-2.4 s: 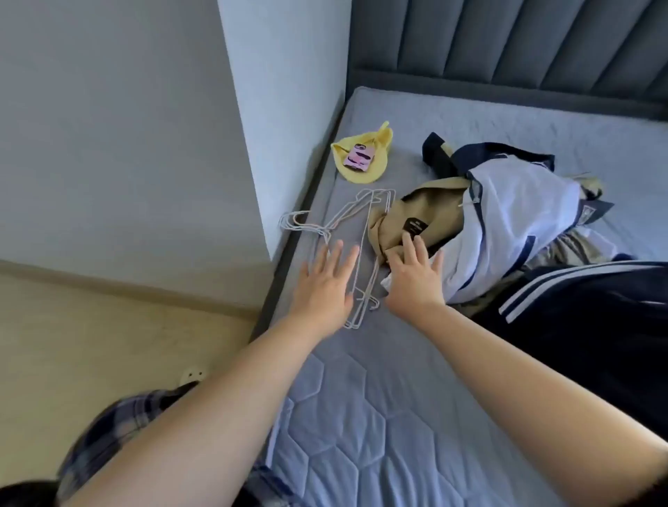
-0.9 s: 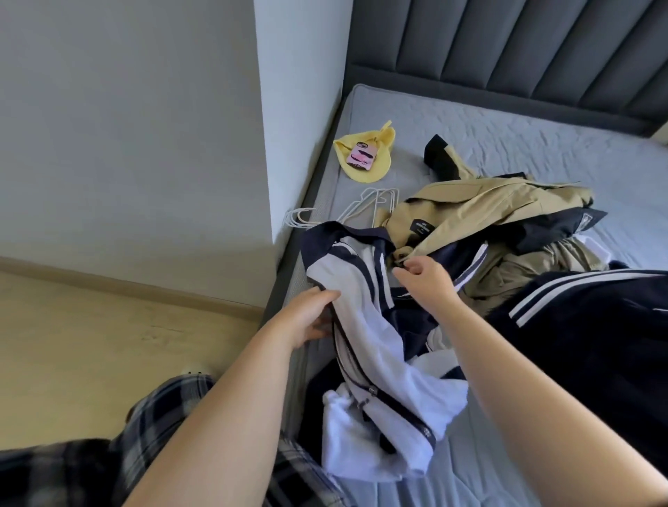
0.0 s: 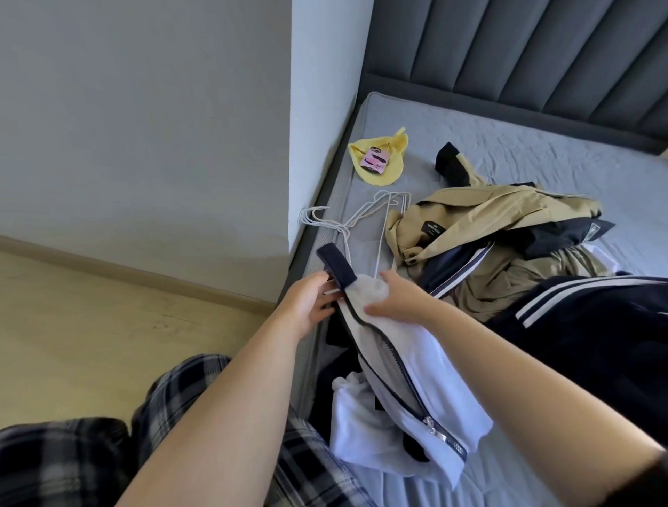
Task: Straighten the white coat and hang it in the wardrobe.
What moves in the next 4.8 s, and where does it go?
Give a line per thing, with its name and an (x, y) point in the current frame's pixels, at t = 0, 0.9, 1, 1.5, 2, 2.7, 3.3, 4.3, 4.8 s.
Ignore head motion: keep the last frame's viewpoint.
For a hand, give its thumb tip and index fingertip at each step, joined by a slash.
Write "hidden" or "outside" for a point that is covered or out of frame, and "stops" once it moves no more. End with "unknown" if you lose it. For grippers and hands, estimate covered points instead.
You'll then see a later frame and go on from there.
white and navy zip jacket: (407, 376) (400, 368) (397, 365) (394, 377) (396, 362) (394, 372) (394, 373) (379, 342) outside
left hand: (327, 275)/(339, 271) (317, 283)/(325, 278) (307, 283)/(309, 263) (320, 290)/(300, 273) (314, 282)/(308, 248) (313, 258)/(314, 267) (328, 263)/(327, 274) (293, 186)/(303, 199) unknown
right hand: (364, 309)/(379, 278) (426, 283)/(415, 272) (434, 288)/(430, 270) (371, 307)/(374, 293) (421, 268)/(403, 268) (418, 289)/(413, 291) (384, 269)/(386, 251) (347, 170)/(342, 180) unknown

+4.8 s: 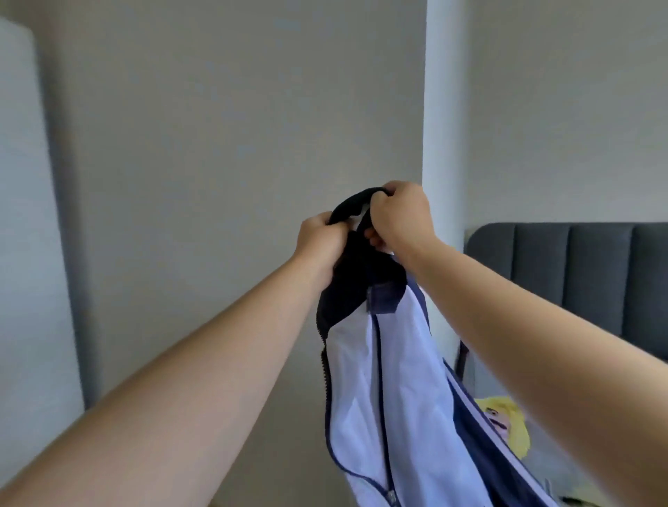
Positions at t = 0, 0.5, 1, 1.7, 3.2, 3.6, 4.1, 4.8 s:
white and navy zip jacket: (391, 387) (230, 360) (236, 471) (251, 445) (336, 458) (486, 431) outside outside
left hand: (350, 233)/(355, 228) (200, 204)/(207, 207) (179, 314)/(189, 322) (219, 298)/(215, 301) (325, 276)/(326, 284) (416, 118)/(386, 145) (494, 369)/(488, 389) outside/(475, 483)
right hand: (386, 207)/(369, 212) (321, 204)/(317, 201) (290, 308)/(285, 318) (308, 292)/(314, 303) (420, 270)/(411, 281) outside (666, 367)/outside (547, 499)/(553, 466)

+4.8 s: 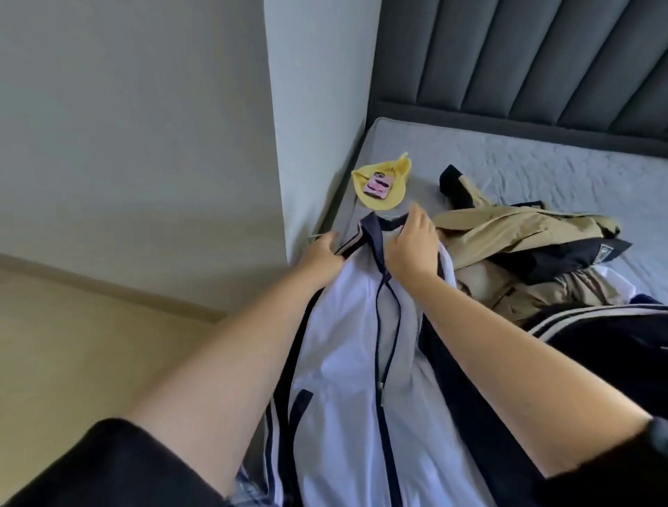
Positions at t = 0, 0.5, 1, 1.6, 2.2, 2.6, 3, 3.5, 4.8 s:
white and navy zip jacket: (371, 382) (381, 374) (373, 378) (374, 386) (366, 400) (369, 404) (377, 394) (369, 378) (357, 380)
left hand: (338, 258)/(339, 230) (303, 353)/(285, 355) (280, 348)/(263, 359) (243, 383)/(248, 381) (280, 432)/(288, 435) (298, 442)/(301, 432) (299, 431)/(289, 391) outside/(357, 422) (229, 471)/(225, 472)
right hand: (399, 232)/(413, 204) (336, 333)/(345, 309) (336, 349)/(345, 321) (323, 373)/(330, 355) outside/(307, 440) (368, 419)/(361, 436) (370, 439)/(351, 444) (388, 417)/(370, 412) (380, 479)/(353, 437)

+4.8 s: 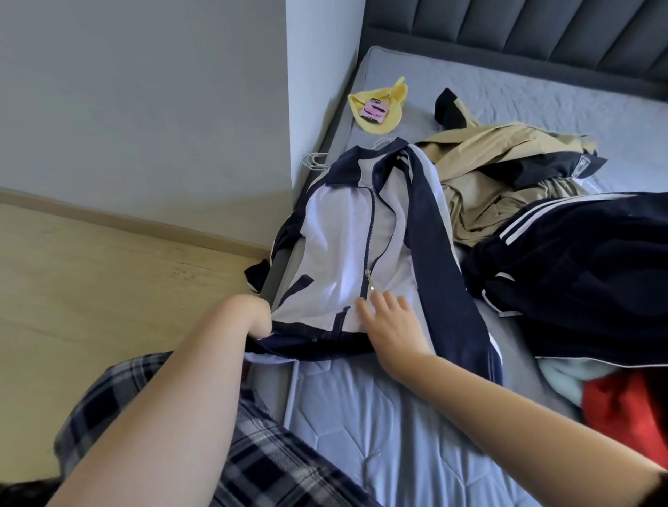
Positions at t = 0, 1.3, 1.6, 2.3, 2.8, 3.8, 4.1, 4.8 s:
white and navy zip jacket: (365, 256) (374, 268) (375, 262) (379, 293) (385, 303) (391, 299) (392, 298) (385, 308)
left hand: (255, 331)/(250, 334) (339, 330)/(360, 302) (317, 297)/(331, 298) (353, 371)/(355, 377) (318, 326)/(299, 291) (342, 273)/(348, 250) (341, 260)/(347, 248) (299, 212)/(308, 217)
right hand: (386, 331)/(362, 302) (452, 314)/(451, 318) (440, 294)/(443, 294) (477, 354)/(481, 360) (454, 342)/(450, 333) (401, 177)/(414, 162) (396, 172)/(396, 168) (366, 211)/(366, 223)

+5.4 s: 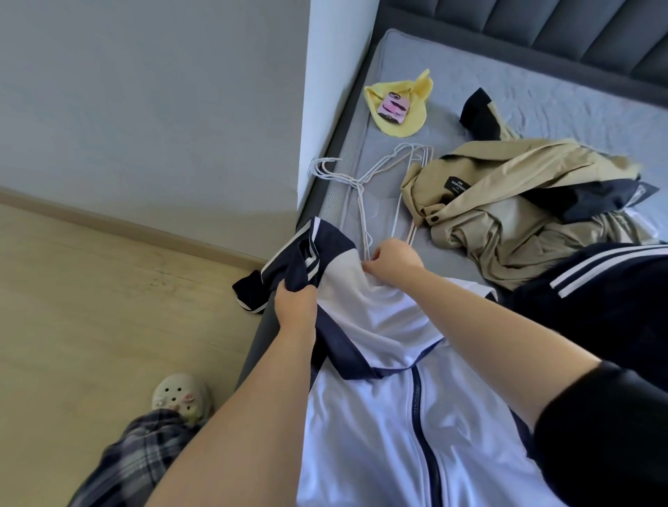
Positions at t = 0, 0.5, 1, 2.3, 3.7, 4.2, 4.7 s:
white and navy zip jacket: (407, 376) (401, 379) (399, 382) (415, 362) (414, 362) (427, 375) (405, 374)
white wire hanger: (381, 199) (387, 189) (453, 190) (417, 216) (443, 255) (407, 248) (367, 241)
left hand: (310, 292)/(300, 275) (308, 281)/(295, 267) (336, 290)/(331, 298) (272, 242)/(313, 234) (285, 223)/(307, 214) (338, 218)/(375, 211) (276, 249)/(257, 242)
right hand: (367, 261)/(382, 272) (376, 242)/(381, 244) (454, 219)/(438, 219) (477, 274)/(462, 284) (507, 295)/(499, 297) (469, 261)/(462, 273) (442, 249)/(440, 269)

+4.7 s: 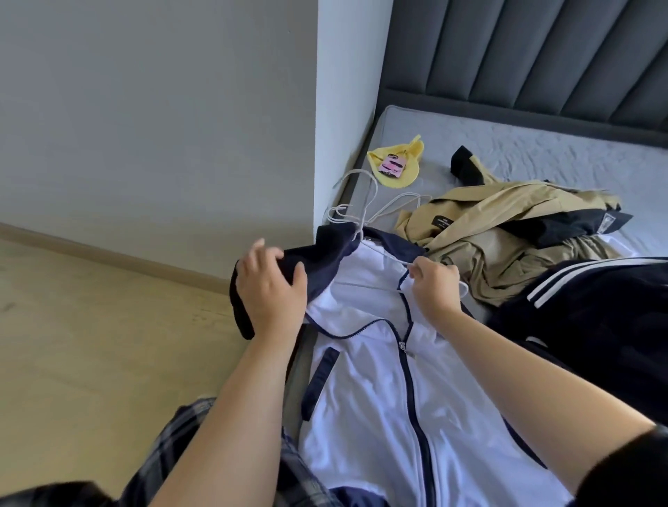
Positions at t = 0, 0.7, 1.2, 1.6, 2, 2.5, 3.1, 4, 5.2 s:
white and navy zip jacket: (397, 366) (390, 385) (396, 373) (407, 386) (350, 295) hidden outside outside outside
white wire hanger: (360, 261) (327, 270) (335, 289) (344, 288) (278, 137) outside outside outside outside
left hand: (294, 268)/(281, 264) (285, 282)/(285, 300) (287, 296)/(289, 310) (302, 294)/(306, 306) (226, 137)/(214, 158) outside outside outside outside
right hand: (422, 268)/(420, 282) (392, 282)/(391, 294) (462, 240)/(463, 251) (358, 274)/(366, 292) (345, 132)/(348, 133) outside outside outside (117, 47)/(104, 48)

